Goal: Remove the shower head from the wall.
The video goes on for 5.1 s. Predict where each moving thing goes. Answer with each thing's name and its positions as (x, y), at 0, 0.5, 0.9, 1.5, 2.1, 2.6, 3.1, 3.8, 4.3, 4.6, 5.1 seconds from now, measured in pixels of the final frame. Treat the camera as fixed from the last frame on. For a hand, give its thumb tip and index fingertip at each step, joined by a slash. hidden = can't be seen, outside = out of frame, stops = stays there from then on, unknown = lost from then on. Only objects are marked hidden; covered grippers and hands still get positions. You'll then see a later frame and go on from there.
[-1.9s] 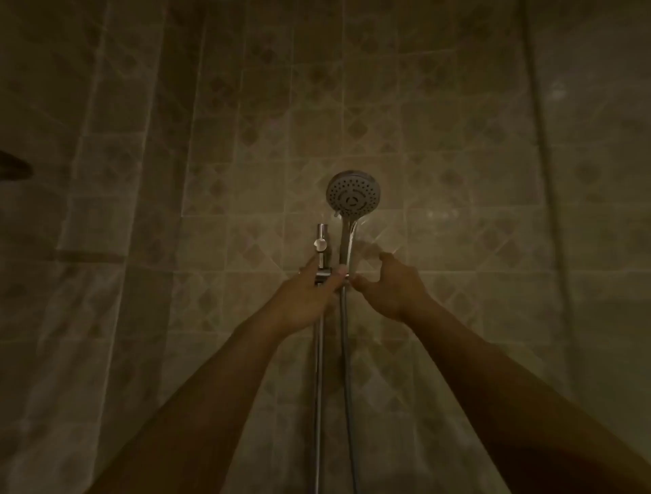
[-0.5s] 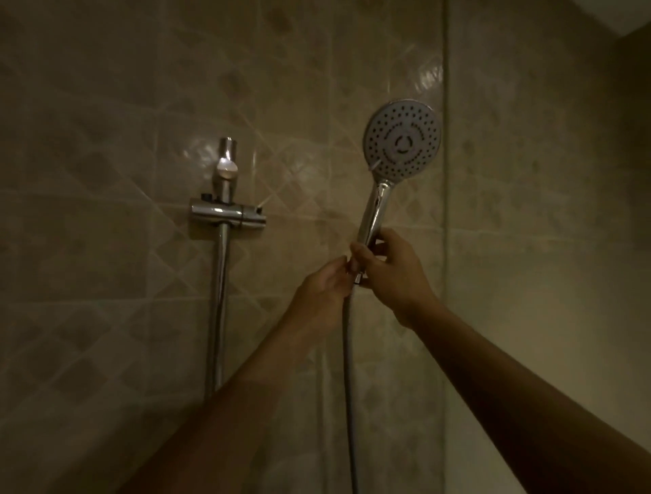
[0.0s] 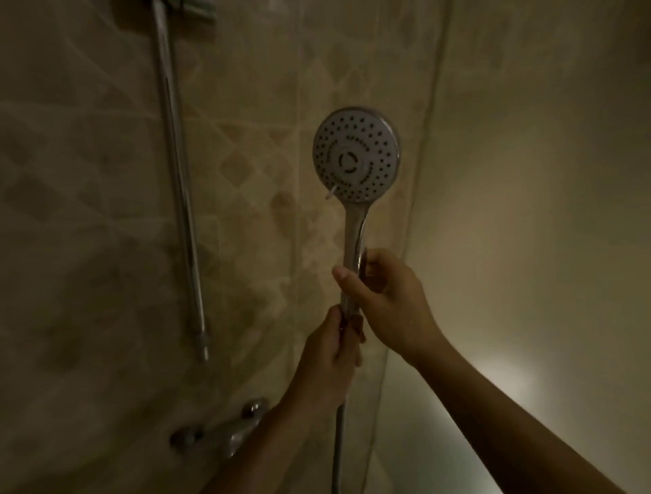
chrome handheld shower head: (356, 202) (429, 383) (437, 392) (425, 387) (418, 381) (428, 381) (424, 380) (429, 385) stops
flexible metal shower hose: (339, 443) outside outside outside outside outside outside outside outside outside outside
left hand: (353, 319)/(368, 333) (423, 483)/(428, 487) (442, 489)/outside (424, 476)/outside (421, 470)/(421, 453) (424, 464)/(427, 457) (432, 471)/(426, 451) (431, 473)/(425, 459) (423, 476)/(422, 468) (423, 474)/(418, 458) (430, 480)/(429, 479)
right hand: (338, 267)/(347, 269) (396, 376)/(402, 386) (404, 436)/(405, 426) (401, 428)/(404, 406) (407, 421)/(396, 399) (414, 420)/(406, 393) (401, 443)/(411, 401) (415, 445)/(403, 409) (413, 450)/(403, 414) (407, 458)/(404, 413) (415, 452)/(409, 417)

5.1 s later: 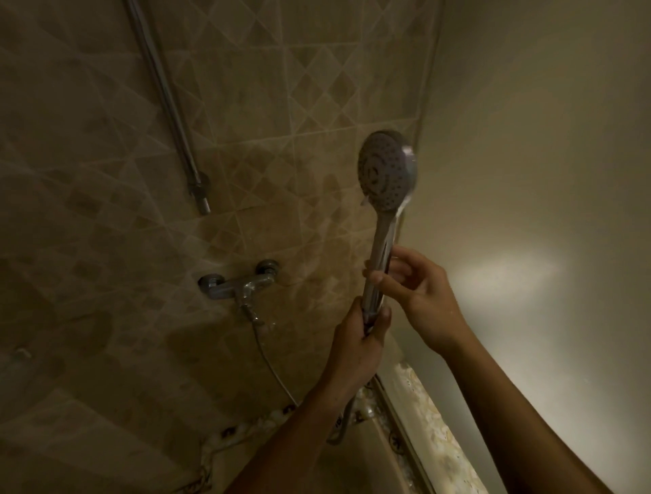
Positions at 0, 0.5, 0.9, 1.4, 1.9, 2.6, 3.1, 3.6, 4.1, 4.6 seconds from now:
chrome handheld shower head: (387, 214) (385, 215) (395, 219) (388, 227) (392, 227) (392, 229) (394, 234) (418, 279) (393, 385) (398, 447)
flexible metal shower hose: (284, 387) (284, 384) (285, 386) (285, 392) (287, 391) (286, 390) (287, 390) (286, 382) (289, 384) (300, 415)
left hand: (387, 303)/(389, 305) (384, 305)/(387, 291) (385, 307)/(387, 297) (389, 315)/(390, 311) (382, 313)/(383, 295) (381, 317)/(382, 302) (384, 323)/(384, 307) (358, 350)/(358, 345) (361, 412)/(359, 397) (375, 450)/(373, 446)
right hand: (373, 277)/(373, 250) (371, 287)/(370, 248) (368, 283)/(377, 246) (375, 292)/(377, 254) (369, 294)/(363, 268) (359, 291)/(372, 254) (362, 293)/(379, 251) (407, 308)/(396, 302) (390, 397)/(383, 404) (391, 455)/(390, 462)

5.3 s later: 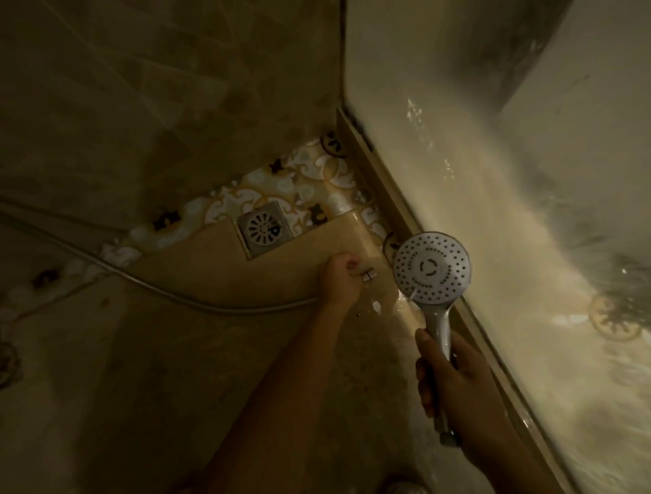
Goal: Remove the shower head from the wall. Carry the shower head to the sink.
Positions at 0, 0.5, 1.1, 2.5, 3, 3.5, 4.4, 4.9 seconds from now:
chrome handheld shower head: (435, 308) (650, 210) hidden hidden hidden hidden hidden hidden
flexible metal shower hose: (168, 294) (67, 236) (67, 236) hidden hidden hidden hidden hidden
left hand: (356, 278)/(356, 266) (471, 393)/(496, 361) unknown
right hand: (422, 334)/(415, 352) outside/(528, 340) unknown

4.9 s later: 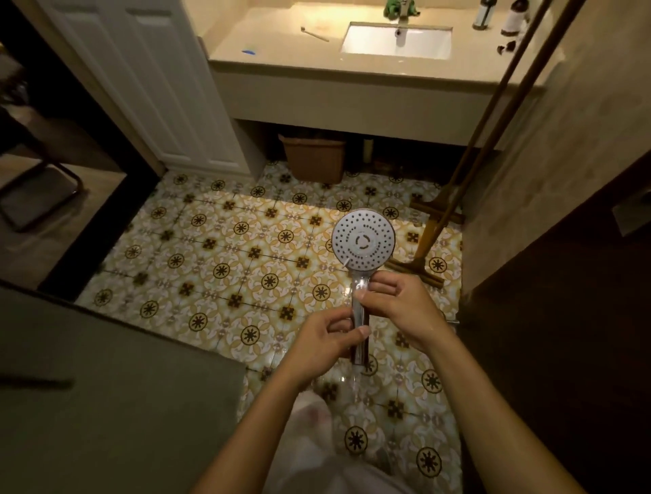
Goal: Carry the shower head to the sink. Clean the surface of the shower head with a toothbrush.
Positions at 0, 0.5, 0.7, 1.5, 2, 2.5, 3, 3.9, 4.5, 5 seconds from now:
chrome handheld shower head: (361, 273) (282, 177) (276, 159) (310, 65) (289, 39) (277, 11) (300, 1) (280, 14) (292, 6) (313, 7)
white toothbrush with dark bristles: (315, 35) (315, 35) (315, 35) (315, 35) (315, 35) (315, 35) (315, 35) (314, 38) outside outside
left hand: (365, 328)/(370, 320) (283, 219)/(288, 217) (278, 199)/(283, 196) (314, 93)/(316, 91) (292, 67)/(294, 70) (277, 33)/(279, 34) (302, 10)/(305, 10) (281, 14)/(285, 20) (293, 6)/(294, 11) (313, 5)/(312, 15)
right hand: (356, 294)/(356, 285) (276, 199)/(276, 185) (269, 177)/(269, 162) (306, 71)/(306, 71) (285, 48)/(283, 39) (271, 15)/(272, 16) (298, 5)/(296, 0) (316, 36)/(319, 37) outside outside/(331, 2)

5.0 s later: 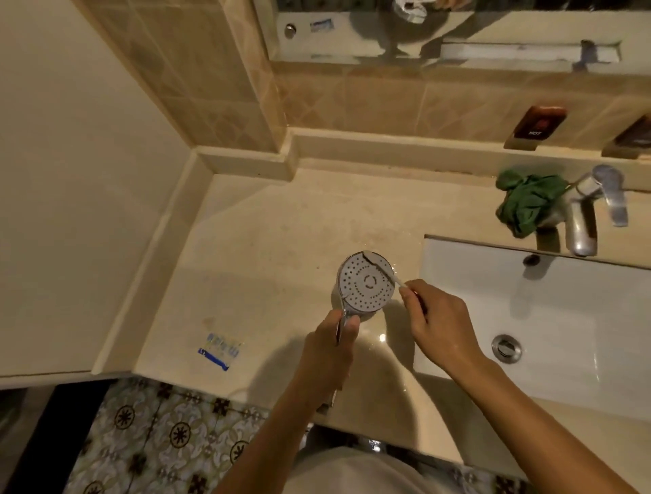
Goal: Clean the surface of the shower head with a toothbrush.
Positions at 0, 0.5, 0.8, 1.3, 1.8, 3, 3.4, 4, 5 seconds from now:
white toothbrush with dark bristles: (395, 278) (395, 283) (390, 289) (372, 305) (391, 284) (394, 286) (372, 311) (383, 313) (383, 311)
left hand: (353, 317)/(352, 329) (365, 317)/(364, 331) (360, 319)/(358, 337) (354, 317)/(354, 333) (350, 325)/(351, 341) (350, 329)/(354, 343) (347, 322)/(352, 338) (346, 322)/(353, 338) (343, 313)/(353, 326)
right hand: (406, 290)/(400, 297) (405, 295)/(401, 303) (403, 299)/(397, 305) (383, 312)/(381, 321) (400, 295)/(396, 303) (405, 296)/(403, 304) (388, 318)/(388, 326) (397, 320)/(396, 330) (398, 315)/(400, 328)

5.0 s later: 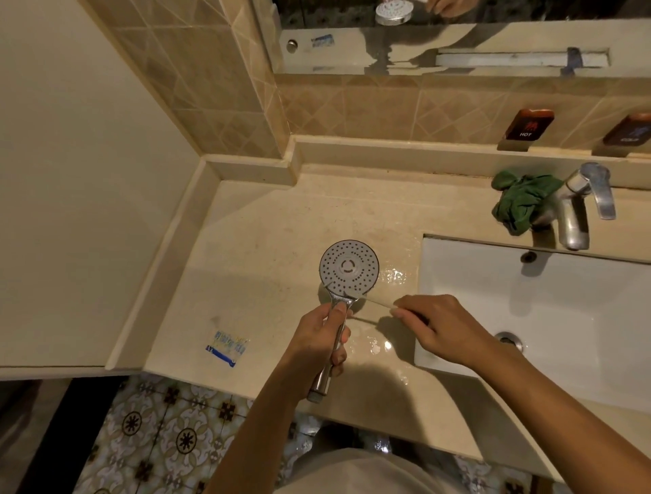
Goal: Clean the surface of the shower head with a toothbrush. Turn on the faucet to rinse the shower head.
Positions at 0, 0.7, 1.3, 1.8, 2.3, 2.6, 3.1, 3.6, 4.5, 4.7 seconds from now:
chrome handheld shower head: (342, 298) (335, 297) (336, 302) (323, 306) (322, 306) (315, 308) (295, 305) (281, 319) (467, 329) (508, 327)
white toothbrush with dark bristles: (382, 304) (394, 275) (364, 285) (377, 270) (360, 277) (351, 279) (372, 274) (358, 291) (378, 298) (378, 298)
left hand: (344, 304)/(354, 317) (335, 301)/(349, 312) (338, 306)/(343, 323) (326, 307)/(331, 326) (320, 308)/(323, 325) (313, 310)/(314, 328) (297, 310)/(299, 326) (281, 326)/(281, 344) (468, 335)/(474, 360) (509, 328)/(516, 355)
right hand: (396, 306)/(399, 319) (404, 286)/(403, 298) (378, 288)/(383, 303) (387, 281)/(388, 293) (370, 285)/(372, 298) (362, 286)/(365, 300) (377, 282)/(373, 289) (368, 302)/(369, 311) (610, 239)/(591, 239) (611, 186)/(588, 205)

